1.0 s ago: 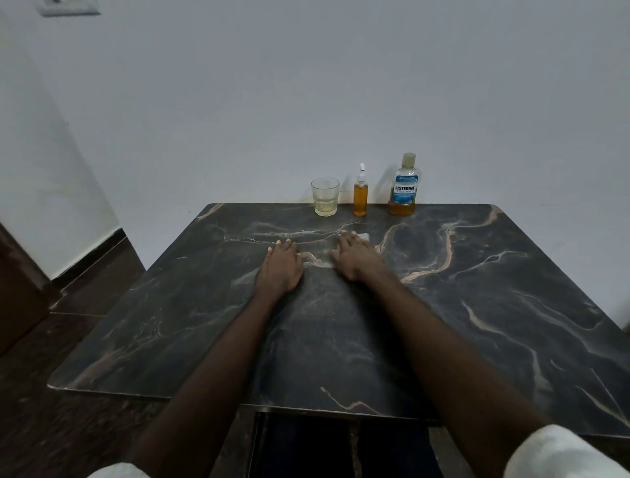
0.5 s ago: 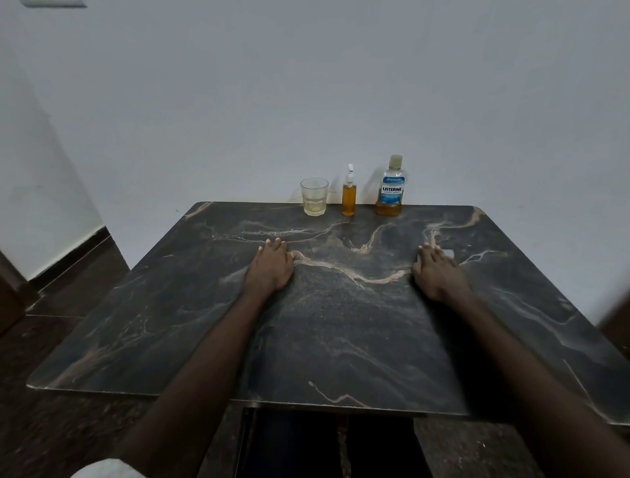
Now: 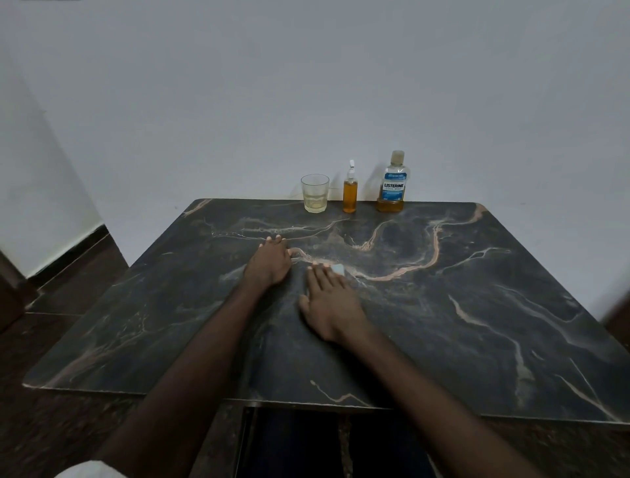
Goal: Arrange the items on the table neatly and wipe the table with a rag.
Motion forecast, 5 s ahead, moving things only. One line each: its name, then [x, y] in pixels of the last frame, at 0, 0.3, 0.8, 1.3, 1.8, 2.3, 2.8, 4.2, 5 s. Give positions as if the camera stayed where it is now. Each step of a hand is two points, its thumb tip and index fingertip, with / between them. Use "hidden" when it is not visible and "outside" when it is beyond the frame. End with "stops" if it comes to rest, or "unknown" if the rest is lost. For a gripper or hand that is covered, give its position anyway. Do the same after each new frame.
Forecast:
light blue folded rag: [338, 271] [319, 251] [414, 242] [427, 271] [322, 250] [454, 248] [421, 269] [315, 275] [283, 233]
left hand: [284, 250]/[283, 248] [274, 250]/[275, 242] [277, 252]/[277, 246] [277, 251]/[277, 245] [273, 252]/[275, 240] [274, 251]/[275, 240] [274, 251]/[274, 243] [321, 264]/[310, 246] [281, 233]/[274, 229]
right hand: [301, 292]/[312, 264] [285, 268]/[295, 246] [383, 251]/[389, 235] [383, 277]/[400, 258] [287, 266]/[299, 246] [419, 254]/[429, 238] [377, 277]/[393, 256] [372, 272]/[380, 258] [329, 249]/[340, 232]

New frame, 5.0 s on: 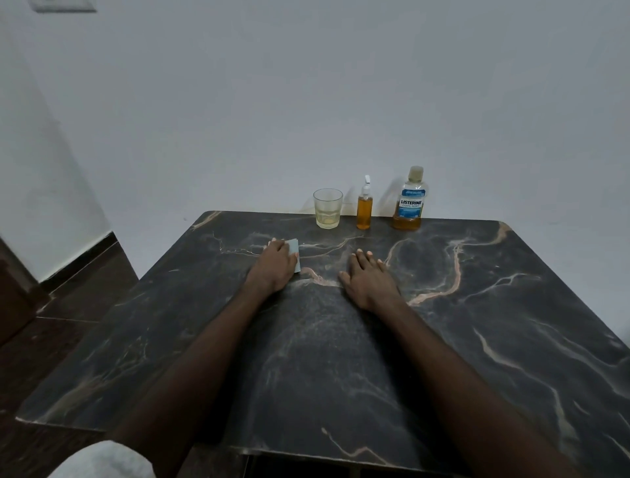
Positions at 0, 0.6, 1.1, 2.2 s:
light blue folded rag: [293, 251] [293, 230] [299, 224] [301, 221]
left hand: [292, 251]/[284, 246] [299, 236]/[288, 223] [298, 226]/[294, 216] [301, 222]/[296, 213]
right hand: [342, 270]/[354, 251] [329, 256]/[338, 239] stops

